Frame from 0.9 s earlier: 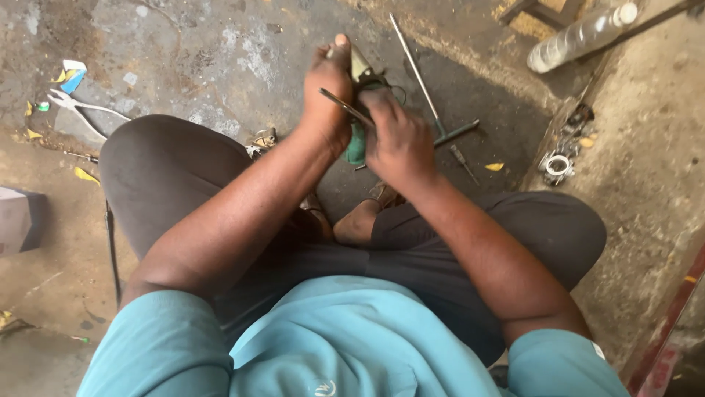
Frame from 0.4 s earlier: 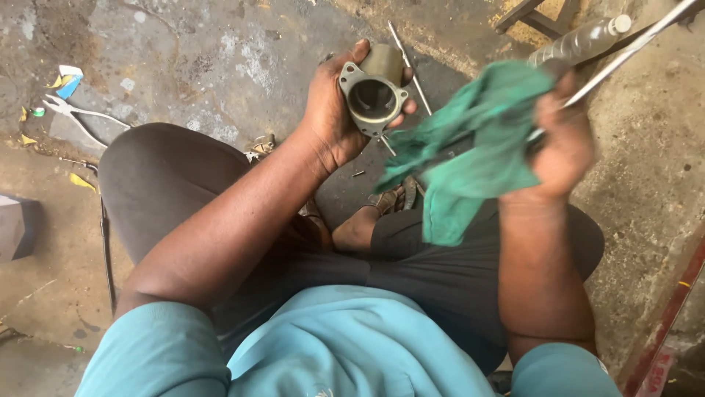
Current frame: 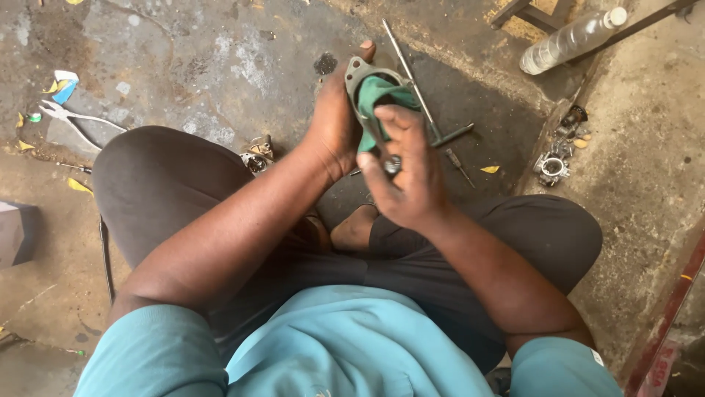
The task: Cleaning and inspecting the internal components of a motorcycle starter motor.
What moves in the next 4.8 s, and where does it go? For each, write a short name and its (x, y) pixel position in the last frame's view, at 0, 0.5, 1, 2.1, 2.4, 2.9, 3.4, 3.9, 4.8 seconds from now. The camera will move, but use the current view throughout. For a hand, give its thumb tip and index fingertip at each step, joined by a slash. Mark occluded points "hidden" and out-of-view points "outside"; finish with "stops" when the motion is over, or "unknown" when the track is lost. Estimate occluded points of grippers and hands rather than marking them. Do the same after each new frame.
cylindrical metal starter motor housing: (371, 84) (373, 80) (375, 78) (359, 87) (347, 78) (373, 96) (346, 74) (379, 90) (360, 99)
green cleaning rag: (380, 105) (375, 118) (364, 128) (357, 153) (483, 100) (351, 150) (349, 118) (339, 161) (336, 142)
long screwdriver with green handle: (386, 157) (420, 133) (375, 118) (523, 85) (573, 74) (353, 154) (338, 161) (417, 139) (332, 168)
left hand: (356, 53)/(388, 82) (351, 61)/(369, 72) (367, 40)/(368, 55) (353, 37)/(356, 57) (322, 19)/(347, 34) (368, 41)/(373, 72) (332, 16)/(338, 35) (392, 72)/(387, 73) (372, 54)/(367, 67)
right hand: (366, 156)/(379, 117) (377, 152)/(392, 103) (388, 121)/(385, 104) (377, 129)/(373, 116) (532, 78)/(527, 63) (368, 154)/(373, 123) (353, 154)/(353, 142) (370, 168)/(355, 159) (348, 173)/(337, 161)

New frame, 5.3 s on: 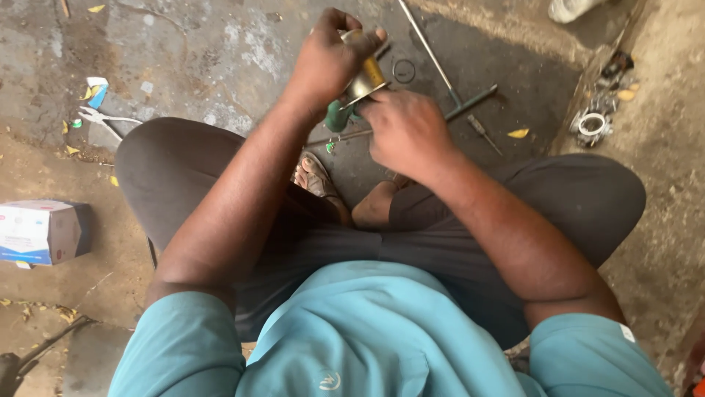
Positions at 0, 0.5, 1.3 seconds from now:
cylindrical metal starter motor housing: (362, 75) (359, 60) (363, 76)
green cleaning rag: (339, 115) (344, 133) (346, 125)
long screwdriver with green handle: (355, 135) (331, 152) (349, 141)
left hand: (368, 24)/(353, 26) (355, 17)/(363, 22) (371, 31)/(370, 51)
right hand: (383, 125)/(370, 115) (356, 154)/(346, 133) (374, 134)/(373, 135)

